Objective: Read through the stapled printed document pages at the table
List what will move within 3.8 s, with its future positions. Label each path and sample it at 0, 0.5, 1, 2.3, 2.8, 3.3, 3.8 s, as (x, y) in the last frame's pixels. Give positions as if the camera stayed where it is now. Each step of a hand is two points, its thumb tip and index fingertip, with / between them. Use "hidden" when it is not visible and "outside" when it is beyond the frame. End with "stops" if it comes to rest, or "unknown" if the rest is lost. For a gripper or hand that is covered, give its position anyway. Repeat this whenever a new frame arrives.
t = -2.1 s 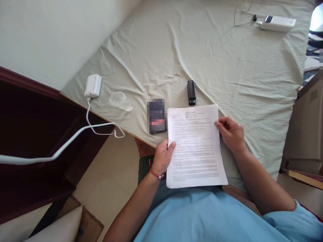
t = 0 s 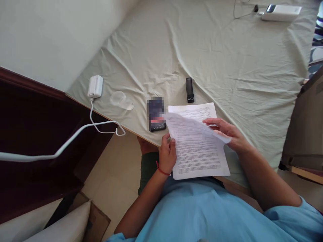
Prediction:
right hand: (213, 133)/(206, 124) (236, 175)/(211, 164) (225, 116)/(222, 117) (222, 128)/(221, 128) (233, 153)/(230, 154) (223, 124)/(220, 129) (219, 119)/(218, 118)

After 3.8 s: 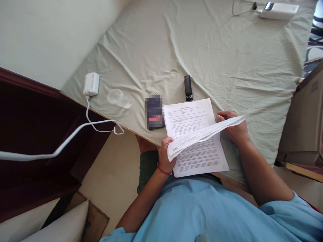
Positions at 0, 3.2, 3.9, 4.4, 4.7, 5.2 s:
right hand: (217, 117)/(216, 116) (218, 116)/(215, 114) (213, 121)/(216, 121) (233, 135)/(231, 132) (234, 150)/(229, 151) (243, 115)/(225, 109)

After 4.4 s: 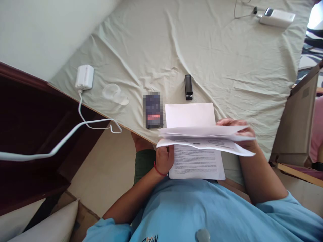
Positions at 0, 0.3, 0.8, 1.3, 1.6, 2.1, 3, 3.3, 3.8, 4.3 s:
stapled printed document: (193, 141) (193, 141) (194, 141) (196, 142) (199, 144) (201, 145) (203, 153) (203, 153) (205, 141) (208, 128)
right hand: (232, 136)/(230, 134) (234, 151)/(228, 152) (243, 117)/(225, 111) (222, 113)/(227, 102) (218, 120)/(214, 117) (215, 122)/(213, 118) (184, 115)/(183, 119) (181, 111)/(182, 118) (197, 104)/(196, 109) (195, 94)/(194, 97)

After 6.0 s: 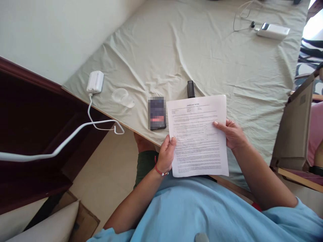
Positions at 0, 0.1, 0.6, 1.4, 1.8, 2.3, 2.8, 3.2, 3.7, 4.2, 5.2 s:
left hand: (175, 137)/(179, 134) (178, 138)/(180, 132) (184, 141)/(188, 140) (180, 137)/(186, 137) (177, 132)/(180, 133) (174, 131)/(173, 138) (174, 130)/(172, 137) stops
right hand: (213, 122)/(210, 121) (212, 122)/(210, 122) (210, 125)/(207, 124) (216, 121)/(208, 121) (215, 119)/(214, 127) (215, 118)/(217, 122) (215, 118)/(218, 123) (215, 119)/(218, 121) stops

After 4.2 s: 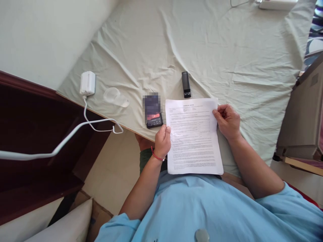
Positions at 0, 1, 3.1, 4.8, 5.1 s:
right hand: (213, 111)/(216, 112) (214, 110)/(216, 112) (214, 111)/(216, 113) (226, 164)/(225, 164) (228, 165)/(227, 167)

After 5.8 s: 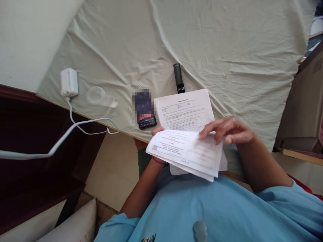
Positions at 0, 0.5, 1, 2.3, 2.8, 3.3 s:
right hand: (222, 146)/(216, 147) (213, 108)/(213, 101) (211, 110)/(213, 112) (215, 113)/(212, 117) (211, 109)/(213, 104) (211, 109)/(213, 110)

